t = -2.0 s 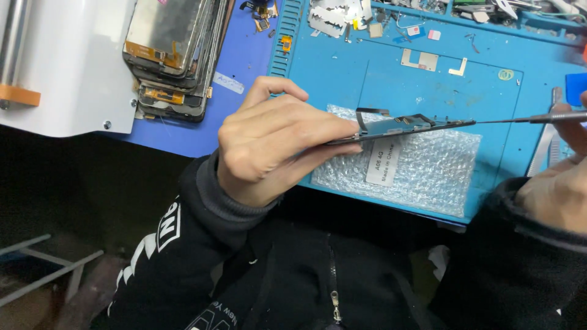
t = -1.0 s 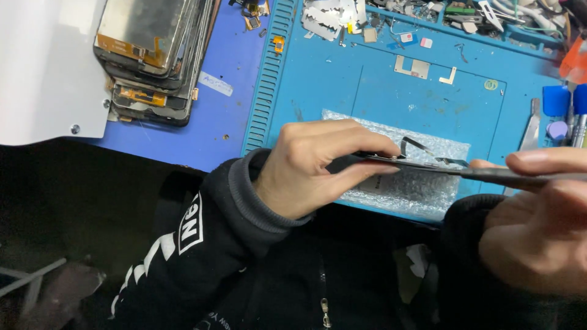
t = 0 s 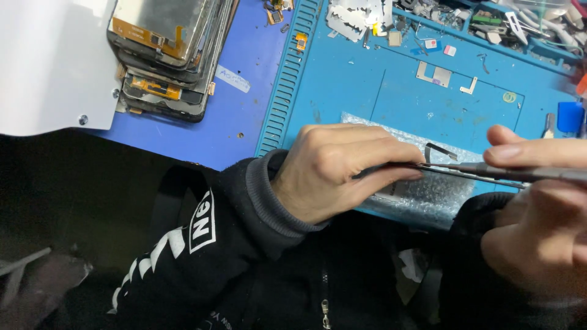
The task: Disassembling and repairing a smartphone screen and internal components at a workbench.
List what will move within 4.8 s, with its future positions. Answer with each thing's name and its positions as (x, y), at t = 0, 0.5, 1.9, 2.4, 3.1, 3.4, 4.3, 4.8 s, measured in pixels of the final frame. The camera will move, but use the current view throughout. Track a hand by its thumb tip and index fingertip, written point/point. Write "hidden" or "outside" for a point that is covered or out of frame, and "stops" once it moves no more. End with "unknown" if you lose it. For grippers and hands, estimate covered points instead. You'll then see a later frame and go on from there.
black phone screen assembly with flex cables: (442, 172) (440, 175) (456, 183) (453, 178) (446, 178) (451, 181) (432, 174) (452, 169)
silver precision screwdriver with red cap: (537, 173) (536, 173) outside (549, 180) (548, 174) (565, 170) outside outside
left hand: (416, 179)/(412, 159) (418, 181)/(419, 162) (434, 186)/(438, 169) (428, 178)/(428, 162) (420, 183)/(423, 165) (420, 185)/(424, 169) (365, 201)/(381, 185) (467, 171)/(469, 142)
right hand: (481, 172)/(499, 199) (550, 184)/(528, 172) (577, 184)/outside (530, 181)/outside (545, 180)/(532, 161) outside/(557, 179) outside outside

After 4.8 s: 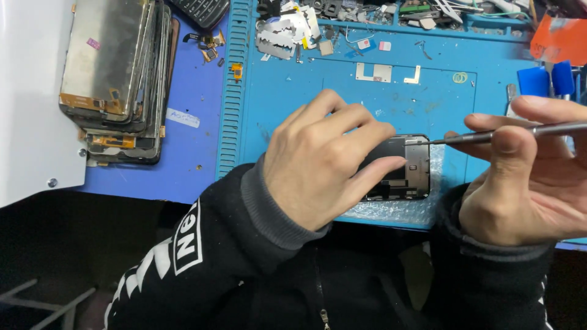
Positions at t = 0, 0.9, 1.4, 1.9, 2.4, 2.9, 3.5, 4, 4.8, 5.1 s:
black phone screen assembly with flex cables: (371, 168) (371, 168) (371, 168) (371, 168) (371, 168) (371, 168) (371, 168) (371, 168) (383, 163) (382, 168)
silver precision screwdriver with red cap: (518, 133) (511, 143) (515, 143) (512, 143) (509, 141) (508, 141) (508, 142) (508, 139) (537, 121) (544, 115)
left hand: (395, 162)/(388, 135) (296, 59)/(308, 57) (292, 55)/(309, 50) (303, 52)/(311, 54) (297, 55)/(299, 52) (295, 80)/(308, 72) (295, 78)/(307, 68) (299, 73)/(298, 67) (340, 212)/(342, 127) (337, 214)/(345, 144)
right hand: (511, 135)/(523, 116) (507, 143)/(516, 131) (508, 146)/(514, 134) (508, 157)/(516, 136) (510, 152)/(521, 133) (509, 153)/(519, 134) (507, 153)/(517, 135) (509, 149)/(517, 130) (529, 102)/outside (541, 95)/outside

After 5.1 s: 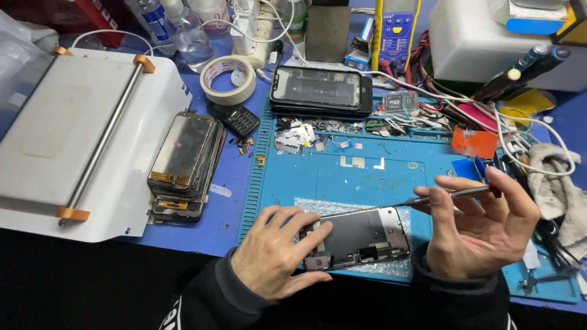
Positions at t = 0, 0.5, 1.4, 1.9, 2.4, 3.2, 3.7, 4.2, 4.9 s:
black phone screen assembly with flex cables: (354, 238) (352, 239) (359, 230) (353, 236) (349, 229) (352, 230) (351, 230) (356, 234) (362, 228)
silver precision screwdriver with red cap: (447, 196) (466, 204) (485, 207) (473, 210) (487, 223) (430, 223) (441, 226) (398, 225) (400, 213)
left hand: (327, 279)/(326, 222) (316, 249)/(311, 229) (322, 236)/(316, 219) (333, 242)/(334, 204) (351, 230)/(344, 218) (350, 234)/(341, 222) (349, 235)/(340, 223) (359, 242)/(351, 231) (364, 237)/(356, 225)
right hand: (440, 184)/(491, 173) (481, 202)/(491, 190) (513, 236)/(491, 211) (495, 231)/(472, 208) (513, 238)/(491, 216) (436, 238)/(432, 245) (421, 235)/(429, 254) (384, 220)/(421, 205) (394, 202)/(417, 186)

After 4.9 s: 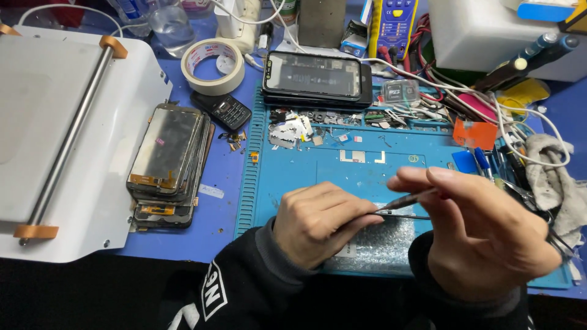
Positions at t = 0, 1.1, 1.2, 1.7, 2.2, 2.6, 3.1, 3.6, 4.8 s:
black phone screen assembly with flex cables: (371, 213) (359, 214) (358, 213) (356, 216) (349, 229) (352, 224) stops
silver precision screwdriver with red cap: (422, 194) (434, 204) (436, 199) (440, 195) (452, 185) (447, 188) (445, 192) (445, 193) (453, 192)
left hand: (377, 221)/(370, 209) (368, 219)/(360, 208) (370, 220)/(360, 208) (365, 222)/(356, 211) (351, 265)/(351, 250) (359, 249)/(351, 221) (372, 211)/(365, 202) (291, 159)/(295, 161) (294, 151)/(302, 146)
right hand: (415, 184)/(441, 166) (449, 206)/(471, 180) (452, 201)/(473, 172) (447, 203)/(445, 183) (449, 181)/(451, 173) (433, 179)/(443, 178) (428, 185)/(439, 183) (434, 185)/(436, 185) (439, 184)/(448, 190)

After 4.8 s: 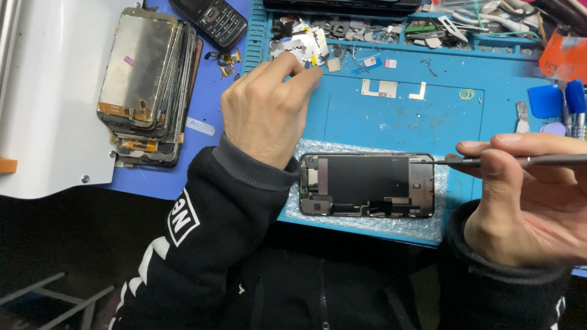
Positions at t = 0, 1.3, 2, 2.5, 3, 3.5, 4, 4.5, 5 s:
black phone screen assembly with flex cables: (367, 185) (367, 185) (367, 185) (371, 180) (381, 167) (367, 185) (358, 180) stops
silver precision screwdriver with red cap: (518, 161) (516, 161) (539, 152) (551, 141) outside (567, 184) (532, 217) (526, 212) (525, 206)
left hand: (305, 82)/(316, 77) (318, 114)/(316, 89) (389, 225)/(397, 153) (387, 214)/(423, 193) (402, 179)/(406, 169) (420, 207)/(413, 185) (420, 204)/(410, 185) (421, 203)/(410, 186) (418, 206)/(411, 193)
right hand: (500, 147)/(511, 157) (505, 152)/(507, 154) (524, 138)/outside (531, 129)/outside (567, 139)/outside (585, 200)/outside (516, 220)/(566, 178) (521, 223)/(550, 187) (507, 214)/(520, 207)

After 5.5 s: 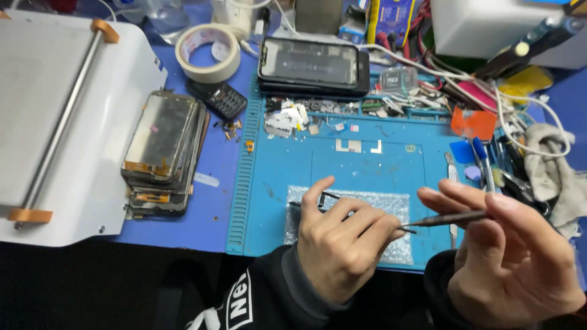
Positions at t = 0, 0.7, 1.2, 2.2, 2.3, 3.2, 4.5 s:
silver precision screwdriver with red cap: (459, 218) (469, 225) (474, 215) (511, 204) (520, 210) (482, 222) (490, 206)
left hand: (399, 228)/(394, 221) (404, 230)/(399, 220) (400, 222)/(392, 212) (393, 220)/(387, 211) (395, 219)/(390, 207) (395, 222)/(393, 214) (376, 233)/(386, 218)
right hand: (482, 221)/(515, 200) (482, 224)/(511, 204) (488, 226)/(511, 201) (536, 216)/(527, 185) (556, 222)/(521, 199) (507, 228)/(507, 216) (515, 212)/(502, 199)

